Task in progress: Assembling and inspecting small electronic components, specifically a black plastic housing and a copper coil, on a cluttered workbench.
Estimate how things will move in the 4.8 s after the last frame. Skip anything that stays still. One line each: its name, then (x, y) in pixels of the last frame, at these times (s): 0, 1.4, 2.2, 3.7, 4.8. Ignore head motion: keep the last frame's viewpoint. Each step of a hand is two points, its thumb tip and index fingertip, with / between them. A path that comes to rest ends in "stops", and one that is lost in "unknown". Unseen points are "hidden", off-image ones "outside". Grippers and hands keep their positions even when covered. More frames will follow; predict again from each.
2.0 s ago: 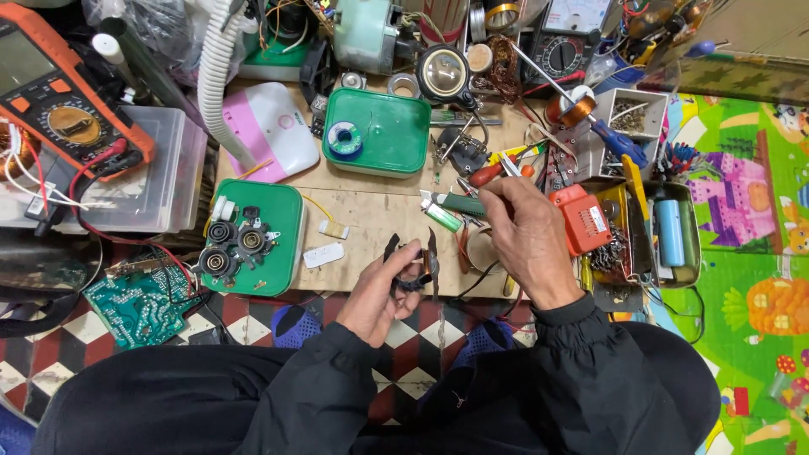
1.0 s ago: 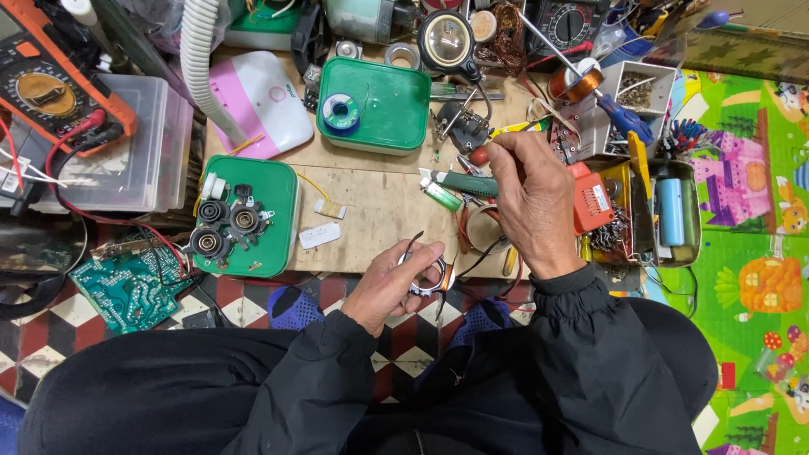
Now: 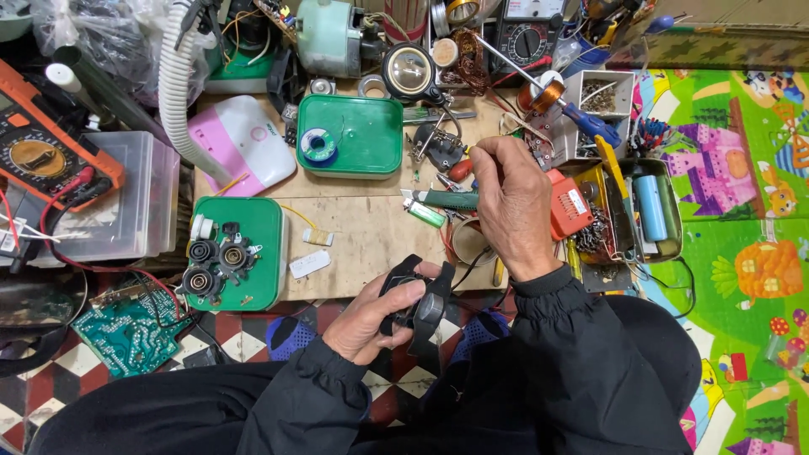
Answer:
black plastic housing with copper coil: (418, 301) (405, 296) (350, 256) (377, 249) (421, 299)
left hand: (424, 283)/(437, 270) (418, 283)/(417, 272) (324, 238)/(367, 244) (382, 241)/(366, 238) (415, 274)/(421, 284)
right hand: (477, 148)/(473, 164) (465, 144)/(465, 159) (445, 212)/(450, 218) (435, 240)/(436, 249) (462, 183)/(460, 191)

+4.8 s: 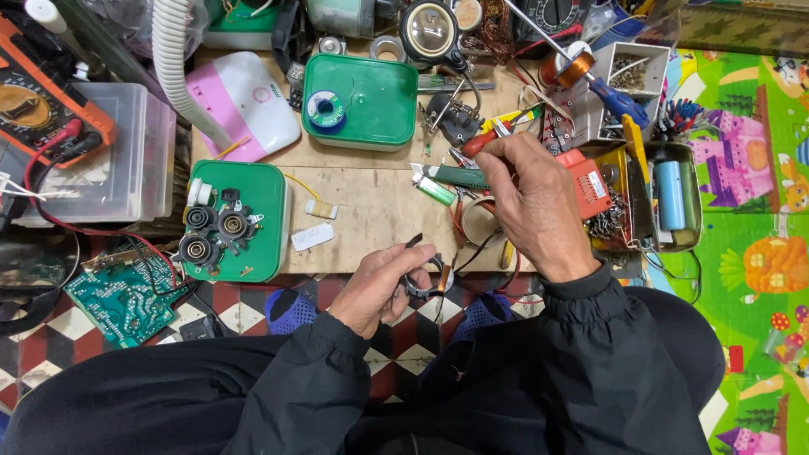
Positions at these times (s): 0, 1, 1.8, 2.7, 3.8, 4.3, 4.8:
black plastic housing with copper coil: (427, 276) (342, 210) (348, 210) (423, 271) (375, 227) (396, 239) (412, 263)
left hand: (423, 249)/(427, 260) (314, 198)/(355, 200) (316, 203)/(344, 210) (426, 247)/(426, 257) (355, 213)/(374, 219) (385, 222)/(385, 234) (410, 237)/(410, 253)
right hand: (481, 155)/(477, 163) (492, 197)/(494, 205) (476, 223)/(475, 229) (461, 192)/(459, 192) (423, 253)/(432, 268) (433, 235)/(435, 251) (429, 213)/(429, 220)

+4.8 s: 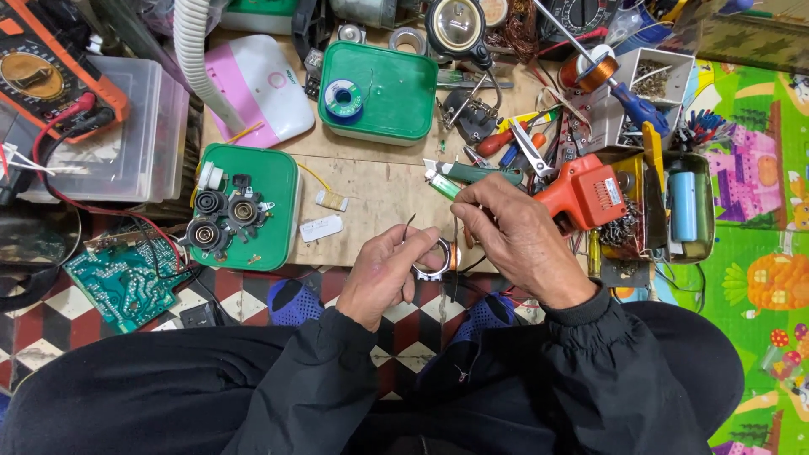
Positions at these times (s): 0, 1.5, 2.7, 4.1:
black plastic housing with copper coil: (432, 257) (387, 228) (418, 245) (400, 225)
left hand: (432, 231)/(430, 247) (386, 226)/(425, 221) (406, 217)/(414, 223) (381, 206)/(391, 214)
right hand: (457, 207)/(455, 215) (410, 268)/(408, 281) (440, 220)/(435, 222) (451, 254)/(450, 268)

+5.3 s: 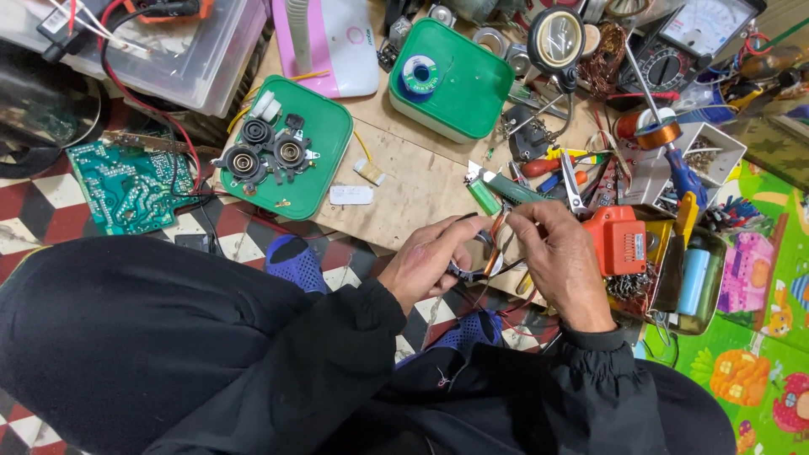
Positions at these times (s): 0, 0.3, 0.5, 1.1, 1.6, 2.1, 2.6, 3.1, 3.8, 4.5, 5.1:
black plastic housing with copper coil: (475, 252) (456, 217) (448, 210) (465, 239) (474, 253) (444, 214) (453, 229) (468, 259) (465, 255) (445, 214) (464, 269)
left hand: (476, 221)/(483, 224) (445, 194)/(445, 193) (438, 185)/(443, 189) (465, 211)/(464, 211) (477, 225)/(480, 229) (434, 193)/(443, 197) (445, 203)/(446, 203) (473, 229)/(473, 237) (469, 216)/(478, 235) (427, 189)/(446, 203) (479, 225)/(471, 267)
right hand: (513, 220)/(511, 224) (490, 248)/(489, 254) (490, 254)/(484, 259) (516, 218)/(511, 227) (519, 203)/(517, 213) (483, 251)/(484, 261) (504, 246)/(498, 254) (513, 221)/(510, 229) (507, 232)/(504, 239) (498, 251)/(499, 264) (529, 210)/(526, 219)

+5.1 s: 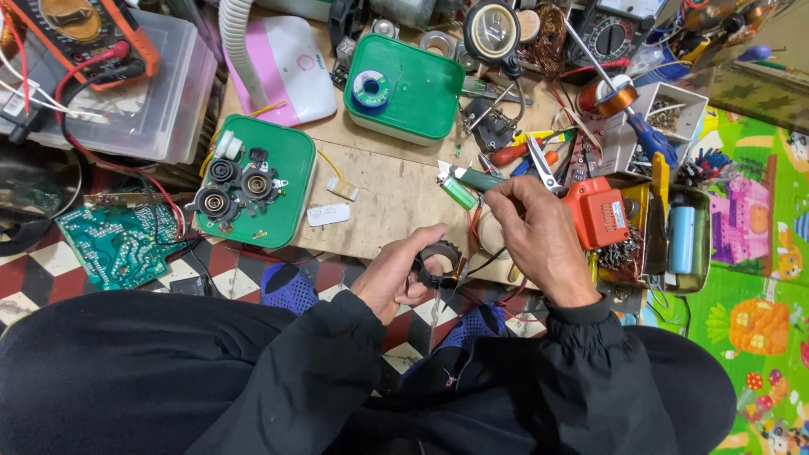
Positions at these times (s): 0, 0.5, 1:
black plastic housing with copper coil: (437, 264) (435, 260) (420, 226)
left hand: (443, 219)/(445, 261) (438, 219)/(438, 260) (403, 202)/(415, 213)
right hand: (491, 197)/(491, 206) (494, 206)/(495, 216) (470, 267)/(473, 279)

